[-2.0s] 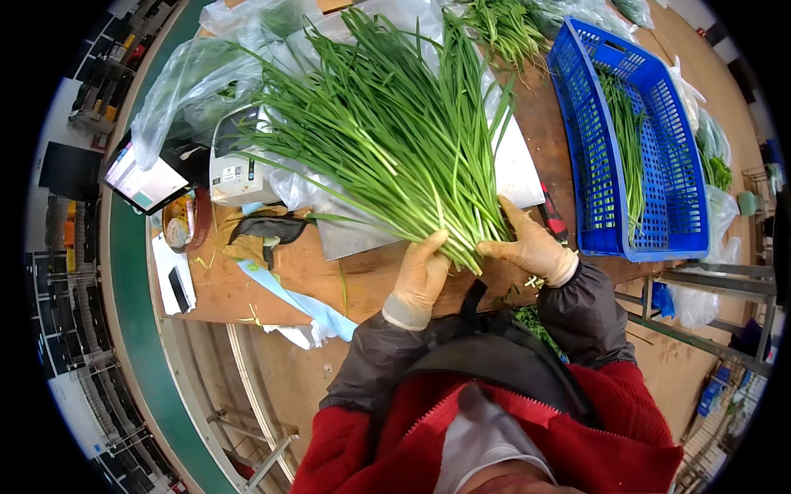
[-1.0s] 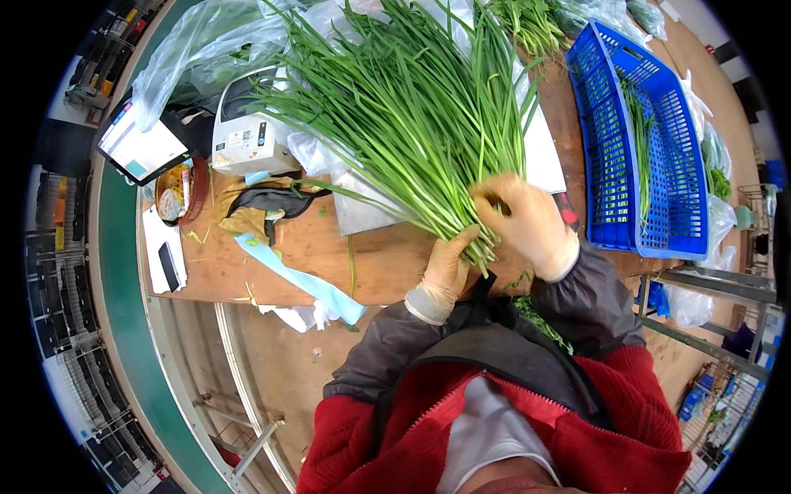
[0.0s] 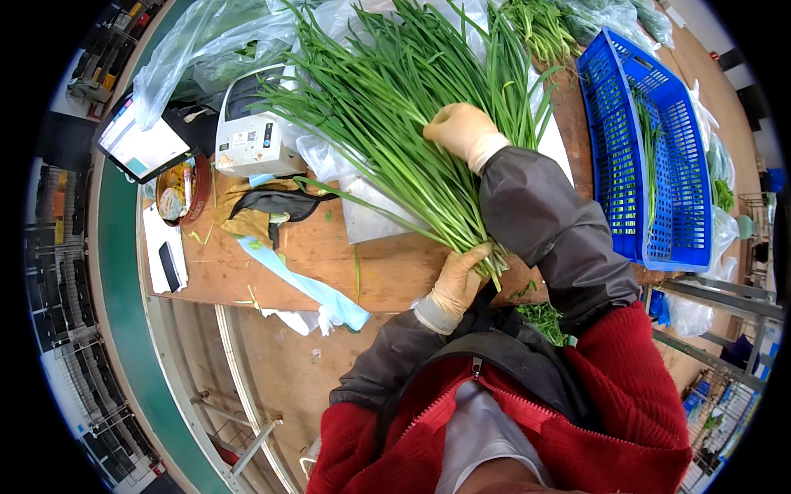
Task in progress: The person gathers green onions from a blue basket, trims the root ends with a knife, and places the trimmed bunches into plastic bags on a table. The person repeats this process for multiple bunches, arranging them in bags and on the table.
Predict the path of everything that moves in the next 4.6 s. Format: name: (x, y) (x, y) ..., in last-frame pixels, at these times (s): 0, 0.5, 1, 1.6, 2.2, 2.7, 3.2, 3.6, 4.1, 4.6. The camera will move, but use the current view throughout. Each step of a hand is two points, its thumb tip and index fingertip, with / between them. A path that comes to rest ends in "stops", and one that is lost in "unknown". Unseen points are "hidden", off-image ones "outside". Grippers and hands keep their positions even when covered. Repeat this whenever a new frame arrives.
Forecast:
large bunch of green onions: (410, 130) (421, 139) (455, 143) (454, 145) (449, 147) stops
left hand: (485, 248)/(488, 231) (484, 250)/(490, 229) (463, 239)/(493, 235) (468, 242)/(478, 228) (460, 237)/(484, 227) (457, 236)/(486, 231) (446, 235)/(483, 233) (448, 237)/(482, 230) (470, 244)/(476, 236) (467, 247)/(474, 236)
right hand: (426, 131)/(437, 127) (484, 118)/(479, 102) (479, 271)/(483, 263) (495, 253)/(502, 239) (484, 289)/(487, 274) (482, 294)/(485, 282) (470, 262)/(476, 256) (473, 273)/(481, 270) (482, 274)/(485, 258) (475, 270)/(486, 265)

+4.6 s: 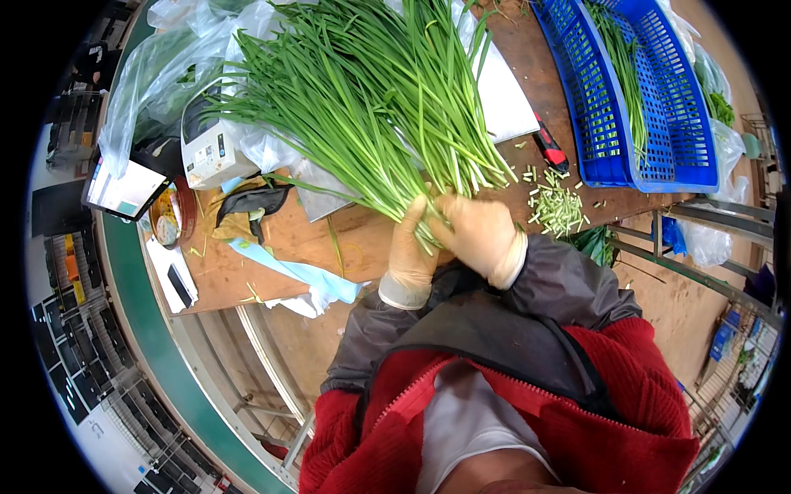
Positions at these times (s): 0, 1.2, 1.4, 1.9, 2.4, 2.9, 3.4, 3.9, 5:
large bunch of green onions: (371, 109) (379, 92) (379, 92) (366, 91) (369, 88) (366, 93) (333, 93) (313, 103) hidden
left hand: (421, 198)/(430, 186) (446, 179)/(453, 165) (438, 181)/(446, 170) (440, 183)/(446, 172) (437, 182)/(445, 173) (446, 178)/(458, 171) (452, 178)/(461, 172) (395, 206)/(425, 213) unknown
right hand: (429, 221)/(443, 213) (454, 188)/(461, 164) (464, 170)/(470, 162) (443, 37)/(440, 34) outside (552, 164)/(546, 150) (482, 152)/(458, 138) (394, 196)/(360, 204) unknown

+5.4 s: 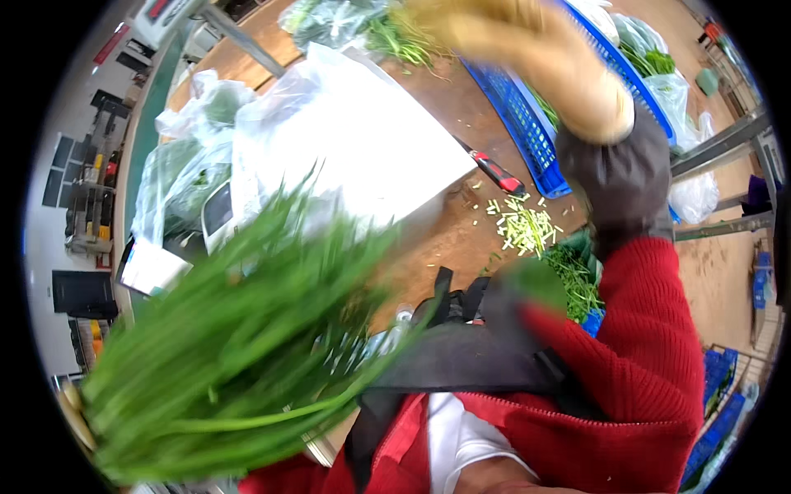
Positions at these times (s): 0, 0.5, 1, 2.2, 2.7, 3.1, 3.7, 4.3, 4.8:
large bunch of green onions: (241, 346) (399, 268) (406, 263) (468, 221) (422, 229) (413, 224) (349, 226) (315, 148) (309, 103)
red and black knife: (493, 170) (503, 167) (526, 269) (510, 200) stops
clear plastic bag: (303, 130) (303, 130) (303, 130) (303, 130) (303, 130) (306, 139) (297, 144) (311, 144) (308, 114)
left hand: (128, 344)/(104, 302) (485, 257)/(479, 244) (496, 252)/(487, 245) (495, 184)/(479, 159) (430, 136)/(395, 115) (323, 176)/(314, 158) (275, 224)/(251, 222) (303, 292)/(298, 282) (188, 233)/(173, 228)
right hand: (456, 99)/(422, 40) (509, 182)/(511, 169) (523, 276)/(528, 267) (469, 271)/(442, 190) (408, 215)/(390, 182) (421, 170)/(382, 164) (328, 142)/(306, 154) (319, 91)/(320, 91) (343, 161)/(329, 152)

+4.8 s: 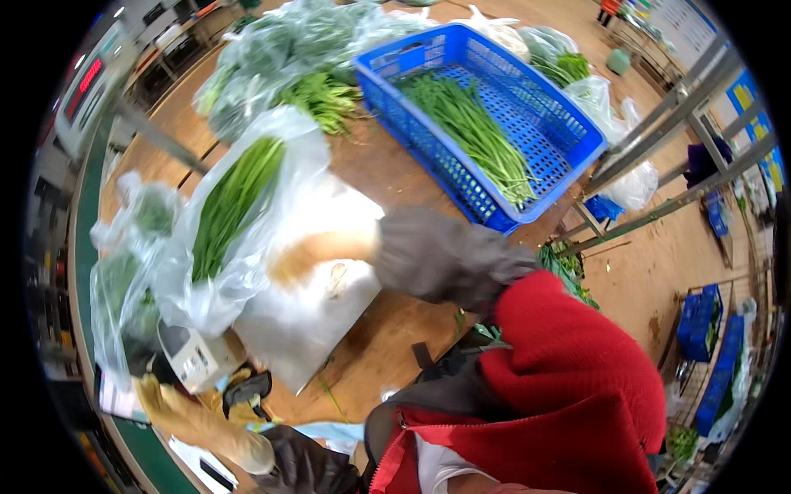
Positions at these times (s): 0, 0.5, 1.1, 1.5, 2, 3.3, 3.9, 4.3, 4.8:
small bunch of green onions: hidden hidden hidden (465, 141) (462, 140) (471, 54) (435, 304) (405, 346) (425, 343)
red and black knife: (460, 258) (460, 258) (460, 258) (460, 258) (460, 258) (460, 258) (463, 244) (493, 312) (500, 295)
left hand: (163, 385)/(145, 377) (491, 175)/(499, 161) (516, 216)/(513, 216) (512, 168)/(511, 176) (512, 176)/(510, 179) (476, 24)/(482, 16) (443, 307)/(431, 304) (450, 318)/(440, 311) (449, 307)/(444, 309)
right hand: (295, 278)/(276, 267) (504, 164)/(525, 172) (495, 187)/(494, 177) (522, 158)/(516, 158) (524, 192)/(516, 186) (626, 103)/(617, 88) (465, 257)/(467, 245) (488, 319)/(493, 310) (492, 299)/(501, 290)

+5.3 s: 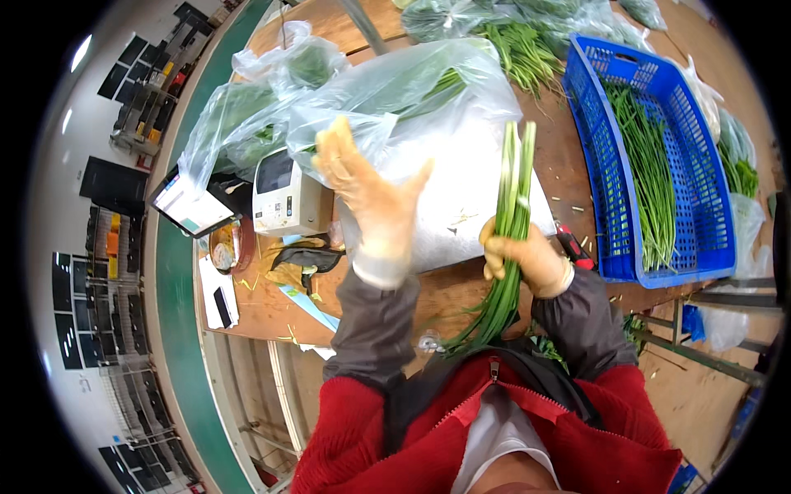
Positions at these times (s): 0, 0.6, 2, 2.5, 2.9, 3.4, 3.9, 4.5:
large bunch of green onions: (426, 96) (390, 95) (365, 222) (365, 222) (365, 222) (365, 222) (365, 222) outside
small bunch of green onions: (509, 247) (370, 120) hidden hidden hidden hidden hidden hidden
clear plastic bag: (402, 105) (392, 113) (398, 142) (429, 179) (408, 187) (403, 190) (423, 194) outside
left hand: (422, 163)/(369, 125) (293, 206)/(278, 168) (352, 104)/(362, 31) (312, 220)/(320, 239) (412, 203)/(383, 134) (423, 220)/(412, 157) (358, 256)/(367, 252) (277, 260)/(280, 250)
right hand: (482, 249)/(477, 244) (408, 50)/(404, 53) (404, 73)/(384, 80) (493, 95)/(493, 112) (414, 215)/(386, 203) (412, 225)/(400, 202) (436, 219)/(425, 198) outside

